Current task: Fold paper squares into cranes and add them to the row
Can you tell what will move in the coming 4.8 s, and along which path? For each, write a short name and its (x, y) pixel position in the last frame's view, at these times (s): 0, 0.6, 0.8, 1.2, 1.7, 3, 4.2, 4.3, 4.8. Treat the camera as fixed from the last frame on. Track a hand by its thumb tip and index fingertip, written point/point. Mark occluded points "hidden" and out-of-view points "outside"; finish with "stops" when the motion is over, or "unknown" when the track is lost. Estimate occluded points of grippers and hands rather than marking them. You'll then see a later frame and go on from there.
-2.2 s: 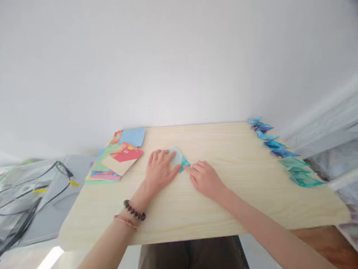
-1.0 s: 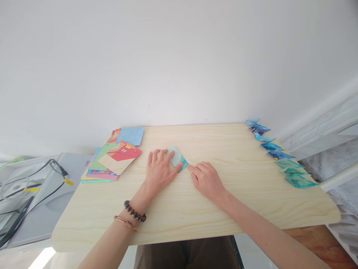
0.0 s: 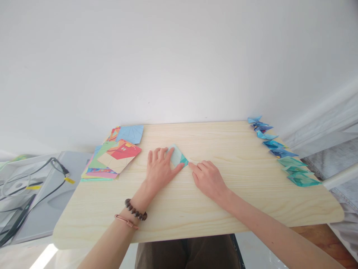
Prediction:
right hand: (196, 170)/(191, 167) (195, 169)/(188, 162) (194, 165)/(188, 161) (188, 161)/(182, 155) (190, 162)/(184, 156) (183, 157)/(178, 156) (186, 154)/(179, 152) (185, 155)/(180, 152) (185, 158)/(180, 152)

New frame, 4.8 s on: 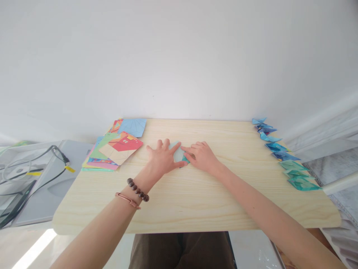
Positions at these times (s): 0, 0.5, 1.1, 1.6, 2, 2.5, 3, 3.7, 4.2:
folded teal origami paper: (179, 154) (180, 154) (181, 155) (181, 153) (183, 151) (185, 159) (187, 163) (188, 162) (191, 161)
left hand: (186, 162)/(181, 144) (187, 163)/(180, 143) (189, 165)/(179, 140) (177, 149)/(176, 139) (177, 145)/(173, 145) (185, 153)/(183, 154) (185, 156)/(184, 157) (181, 156)/(181, 157) (176, 154)/(176, 156)
right hand: (186, 154)/(182, 148) (192, 160)/(187, 155) (196, 167)/(190, 161) (190, 157)/(190, 152) (191, 151)/(191, 150) (191, 156)/(191, 159) (192, 157)/(189, 157) (196, 157)/(195, 158) (199, 156)/(197, 157)

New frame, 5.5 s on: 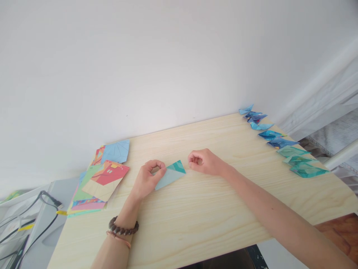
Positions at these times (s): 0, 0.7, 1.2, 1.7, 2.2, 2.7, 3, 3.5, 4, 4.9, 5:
folded teal origami paper: (171, 174) (179, 174) (176, 179) (176, 182) (182, 180) (183, 178) (184, 179) (182, 183) (179, 181) (175, 188) (176, 188)
left hand: (165, 169)/(165, 171) (162, 170)/(162, 172) (171, 172)/(170, 172) (172, 174)/(172, 175) (168, 175)/(169, 176) (165, 175)/(167, 175) (165, 176)/(166, 176) (172, 176)/(173, 170) (176, 174)/(176, 179) (172, 179)/(173, 181) (171, 180)/(172, 182)
right hand: (191, 165)/(190, 166) (193, 164)/(192, 166) (187, 171)/(185, 172) (183, 174)/(182, 175) (191, 170)/(190, 171) (193, 170)/(192, 171) (194, 169)/(194, 170) (191, 172)/(190, 172) (187, 167)/(187, 169) (187, 176)/(185, 177) (189, 174)/(187, 176)

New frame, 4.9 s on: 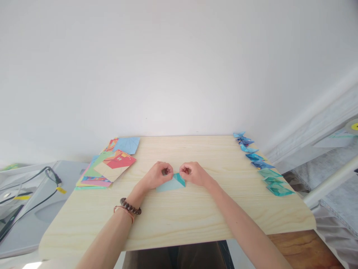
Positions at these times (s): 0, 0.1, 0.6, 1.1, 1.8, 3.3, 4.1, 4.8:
folded teal origami paper: (172, 183) (172, 183) (176, 180) (183, 178) (173, 180) (181, 179) (179, 176) (175, 174)
left hand: (171, 174)/(172, 176) (170, 175)/(171, 177) (175, 170)/(176, 171) (169, 175)/(170, 177) (173, 173)/(174, 174) (170, 174)/(173, 172) (173, 176)/(178, 172) (169, 171)/(175, 168)
right hand: (183, 175)/(182, 176) (185, 174)/(183, 175) (186, 170)/(185, 171) (190, 168)/(190, 169) (181, 172)/(181, 173) (185, 172)/(185, 173) (187, 170)/(185, 163) (184, 173)/(183, 170)

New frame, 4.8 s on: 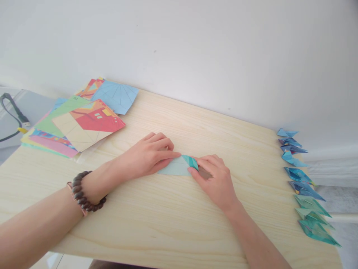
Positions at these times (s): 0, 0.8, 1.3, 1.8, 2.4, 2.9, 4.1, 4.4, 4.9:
right hand: (192, 169)/(192, 163) (197, 167)/(192, 160) (194, 170)/(187, 162) (195, 175)/(186, 166) (195, 176)/(185, 167) (195, 176)/(184, 166) (195, 175)/(185, 165) (196, 176)/(185, 166) (202, 180)/(190, 167)

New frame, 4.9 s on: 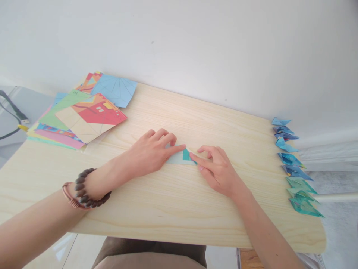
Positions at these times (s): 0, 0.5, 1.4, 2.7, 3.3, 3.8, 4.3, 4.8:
folded teal origami paper: (180, 156) (180, 157) (181, 157) (175, 163) (172, 173) (171, 174) (170, 180) (168, 176)
left hand: (166, 150)/(185, 147) (170, 152)/(186, 148) (169, 151)/(184, 147) (177, 157)/(178, 150) (177, 161)/(177, 162) (174, 161)/(175, 164) (174, 164)/(175, 164) (172, 161)/(171, 165)
right hand: (203, 166)/(191, 155) (197, 160)/(191, 156) (202, 165)/(198, 162) (187, 155)/(186, 158) (184, 164)/(183, 166) (184, 165)/(184, 166) (187, 170)/(186, 171) (187, 168)/(188, 169)

